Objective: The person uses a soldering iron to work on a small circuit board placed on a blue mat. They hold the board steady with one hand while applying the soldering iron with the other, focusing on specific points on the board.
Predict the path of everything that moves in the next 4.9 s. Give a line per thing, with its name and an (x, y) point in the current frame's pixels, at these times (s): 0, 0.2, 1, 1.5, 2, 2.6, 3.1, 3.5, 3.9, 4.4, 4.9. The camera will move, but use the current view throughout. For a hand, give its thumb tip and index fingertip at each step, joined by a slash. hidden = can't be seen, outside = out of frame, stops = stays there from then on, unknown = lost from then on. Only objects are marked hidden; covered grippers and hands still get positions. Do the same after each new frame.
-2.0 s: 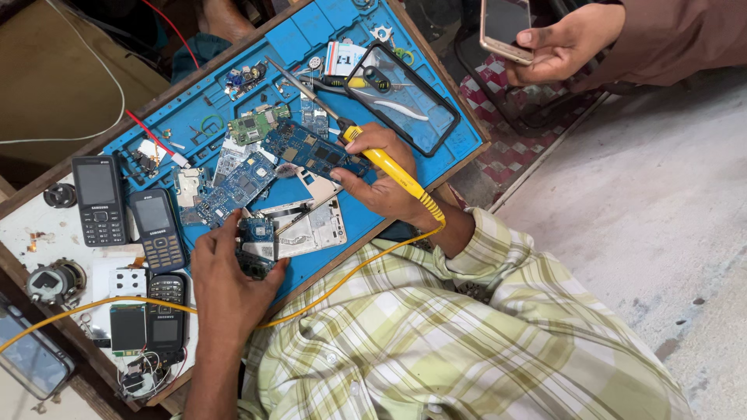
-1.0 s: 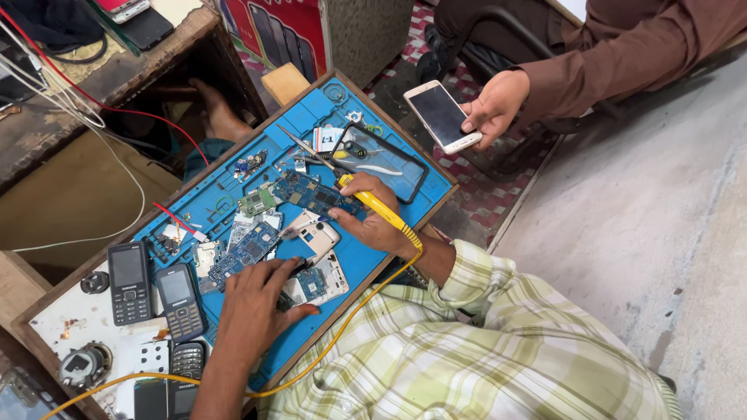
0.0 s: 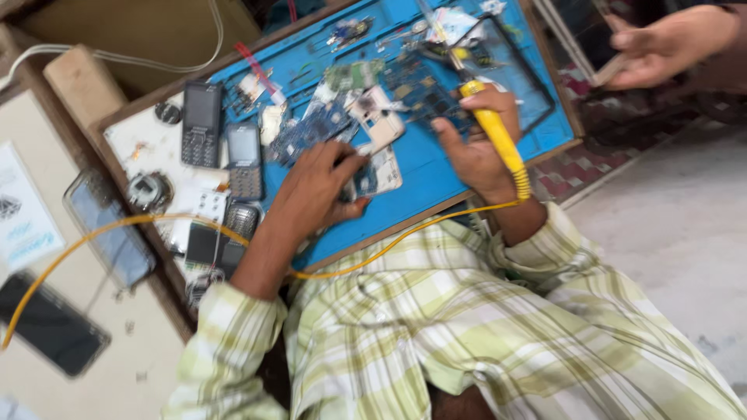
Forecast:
yellow soldering iron: (488, 120) (490, 115) (399, 127) (331, 136) (277, 166) (290, 177) (360, 192) (496, 137) (503, 122) (481, 126) (467, 156)
long blue circuit board: (424, 96) (424, 90) (346, 119) (356, 117) (367, 116) (367, 116) (367, 116) (367, 116) (370, 120) (375, 125) (365, 181)
green circuit board with silver shields: hidden (307, 236) (308, 198) (307, 207) (315, 182) (302, 182) stops
small blue circuit board with metal shield: (363, 180) (349, 150) stops
left hand: (364, 206)/(366, 158) (358, 196)/(360, 140) (326, 174)/(317, 148) (332, 177)/(315, 158) (312, 193)/(310, 171) (317, 198)/(317, 177) (386, 234)/(372, 205) (384, 200)/(365, 154) (372, 133)/(318, 97) (369, 126)/(343, 97) (350, 172)/(343, 142)
right hand: (437, 127)/(470, 102) (435, 122)/(471, 97) (376, 132)/(376, 109) (330, 144)/(301, 111) (491, 56)/outside (571, 44)/outside (377, 204)/(354, 185) (475, 142)/(480, 114) (490, 114)/(503, 85) (466, 122)/(477, 91) (435, 162)/(449, 129)

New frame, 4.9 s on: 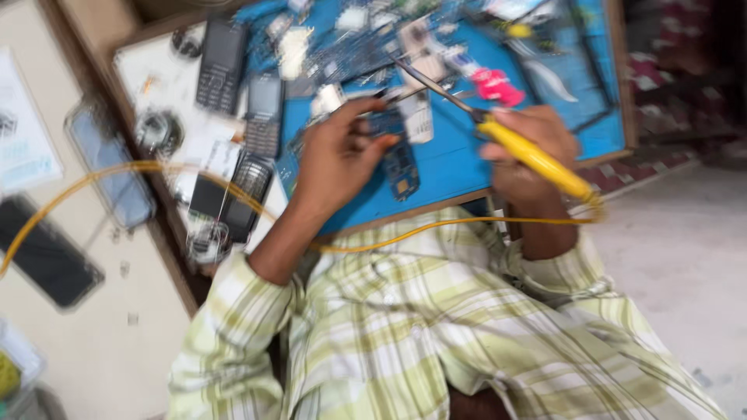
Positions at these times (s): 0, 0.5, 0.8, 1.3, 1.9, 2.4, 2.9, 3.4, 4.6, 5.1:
yellow soldering iron: (514, 145) (519, 169) (514, 163) (516, 147) (496, 115) (513, 127) (515, 135) (610, 74) (600, 89) (593, 91)
long blue circuit board: (394, 154) (391, 169) (393, 170) (396, 169) (397, 165) (401, 161) (397, 158) (392, 166) stops
green circuit board with silver shields: (336, 146) (336, 146) (336, 146) (336, 146) (336, 146) (336, 146) (318, 178) (333, 157) hidden hidden
rose-gold phone frame: (414, 52) (414, 52) (414, 52) (414, 52) (414, 52) (414, 52) (414, 52) (414, 52) hidden (397, 83)
wide blue circuit board: (332, 57) (332, 57) (332, 57) (332, 57) (332, 57) (332, 57) (332, 57) (360, 110) hidden (374, 61)
left hand: (381, 141)/(379, 108) (384, 162)/(374, 128) (384, 161)/(376, 127) (387, 159)/(377, 126) (381, 148)/(372, 116) (409, 203)/(385, 155) (414, 214)/(400, 172) (356, 172)/(324, 108) unknown
right hand: (477, 145)/(499, 113) (495, 170)/(500, 143) (492, 168)/(499, 140) (487, 144)/(490, 124) (454, 111)/(469, 100) (476, 117)/(488, 103) (479, 124)/(488, 109) (596, 75)/(599, 58) (599, 82)/(599, 71) (585, 82)/(586, 74)

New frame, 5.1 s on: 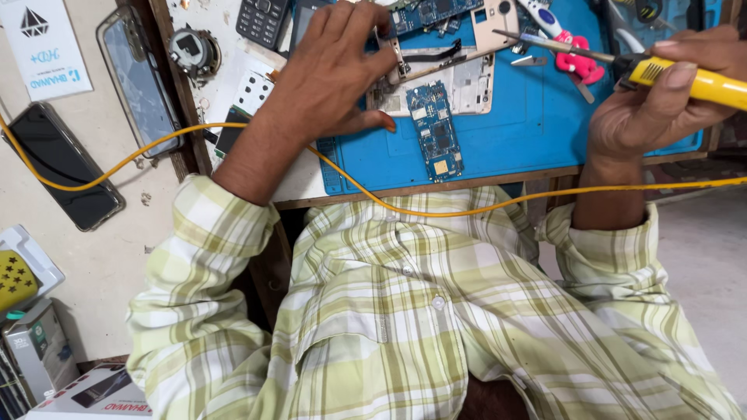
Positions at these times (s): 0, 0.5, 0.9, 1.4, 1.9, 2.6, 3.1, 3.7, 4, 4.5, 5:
yellow soldering iron: (683, 79) (680, 80) (681, 81) (724, 75) (674, 81) (723, 66) (697, 64) (681, 66) (673, 64) (661, 87) (573, 116)
rose-gold phone frame: (453, 42) (450, 34) (451, 35) (465, 31) (459, 52) outside outside (428, 3) outside outside (408, 12)
white phone chassis: (441, 90) (439, 83) (439, 65) (457, 63) (475, 83) outside (447, 22) (438, 66) hidden hidden hidden
left hand: (386, 126)/(386, 61) (385, 96)/(362, 62) (382, 92)/(361, 74) (401, 103)/(414, 67) (388, 96)/(403, 68) outside (385, 58)/(418, 11) (418, 67)/outside (387, 43)/outside (414, 38)/outside (435, 137)/(413, 85)
right hand: (677, 66)/(679, 58) (674, 66)/(673, 57) (671, 67)/(674, 57) (712, 57)/(705, 53) (672, 66)/(655, 55) (734, 52)/(701, 36) (707, 53)/(680, 33) (684, 56)/(659, 35) (674, 56)/(651, 36) (651, 80)/(651, 51) (543, 109)/(548, 90)

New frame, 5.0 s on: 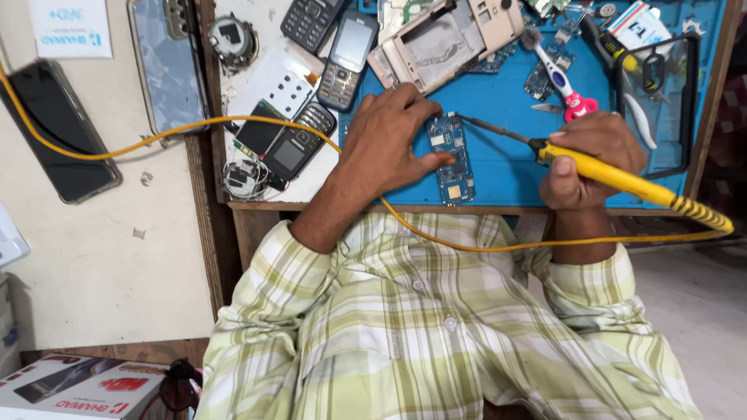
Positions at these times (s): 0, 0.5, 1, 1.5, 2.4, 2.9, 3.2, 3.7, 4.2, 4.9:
yellow soldering iron: (584, 165) (585, 154) (567, 162) (567, 166) (573, 159) (583, 155) (582, 158) (575, 171) (557, 174) (560, 163)
left hand: (449, 164)/(436, 112) (449, 162)/(440, 111) (452, 176)/(435, 111) (458, 219)/(428, 108) (458, 207)/(434, 112) (453, 197)/(438, 113) (451, 197)/(438, 113) (447, 193)/(445, 112) (450, 168)/(446, 108) (442, 136)/(438, 113)
right hand: (559, 154)/(562, 138) (555, 141)/(559, 128) (527, 137)/(547, 132) (534, 140)/(548, 139) (543, 138)/(556, 132) (557, 135)/(565, 128) (556, 137)/(565, 130) (545, 146)/(557, 139) (536, 143)/(547, 142) (539, 136)/(547, 137)

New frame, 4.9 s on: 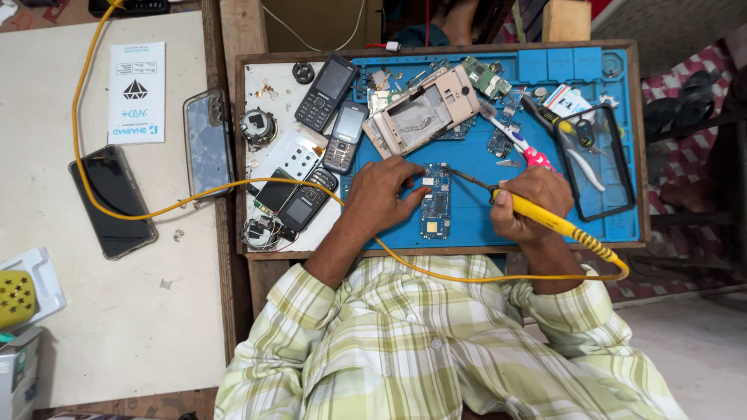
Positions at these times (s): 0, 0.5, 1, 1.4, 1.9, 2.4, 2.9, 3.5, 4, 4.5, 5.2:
yellow soldering iron: (523, 207) (525, 207) (524, 208) (523, 207) (534, 207) (536, 209) (533, 210) (540, 203) (547, 203) stops
left hand: (427, 192)/(422, 174) (427, 193)/(427, 170) (427, 192)/(427, 165) (427, 191)/(427, 165) (428, 194)/(427, 167) (429, 194)/(427, 168) (429, 195)/(427, 168) (432, 206)/(428, 168) (432, 253)/(426, 166) (429, 254)/(425, 167) (434, 246)/(426, 180)
right hand: (502, 187)/(509, 187) (504, 187)/(510, 187) (504, 189)/(511, 189) (504, 189)/(510, 188) (514, 188)/(521, 189) (514, 190)/(522, 190) (511, 190)/(519, 191) (517, 186)/(524, 185) (527, 187)/(537, 183) (523, 187)/(533, 183) (524, 180)/(533, 182)

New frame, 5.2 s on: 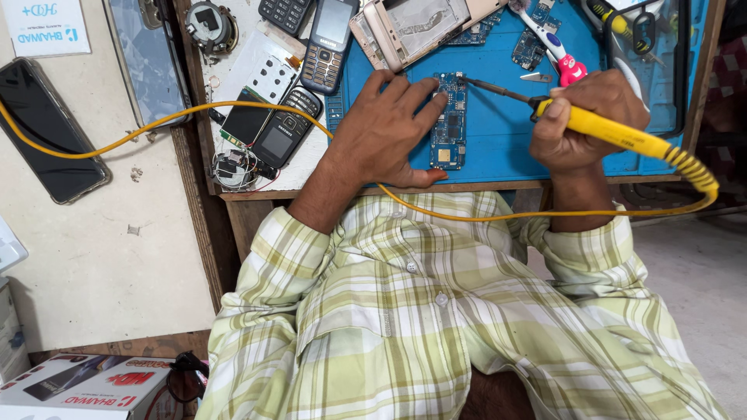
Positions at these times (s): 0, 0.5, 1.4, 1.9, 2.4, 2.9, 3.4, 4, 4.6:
yellow soldering iron: (580, 120) (586, 113) (594, 105) (705, 42) (598, 162) (566, 162) (563, 160) (552, 165) (553, 172)
long blue circuit board: (449, 121) (438, 116) (426, 69) (412, 87) (420, 58) (419, 65) (424, 68) stops
left hand: (437, 177)/(431, 96) (435, 180)/(438, 105) (410, 86)/(412, 65) (408, 91)/(400, 49) (432, 59)/outside (431, 69)/(407, 18) (436, 72)/(413, 21) (436, 73)/(413, 20) (434, 77)/(405, 14)
right hand: (556, 95)/(566, 98) (562, 89)/(568, 94) (568, 83)/(576, 82) (712, 37)/(657, 49) (580, 154)/(581, 133) (541, 152)/(550, 133) (538, 149)/(547, 130) (521, 143)/(531, 133) (529, 153)/(542, 139)

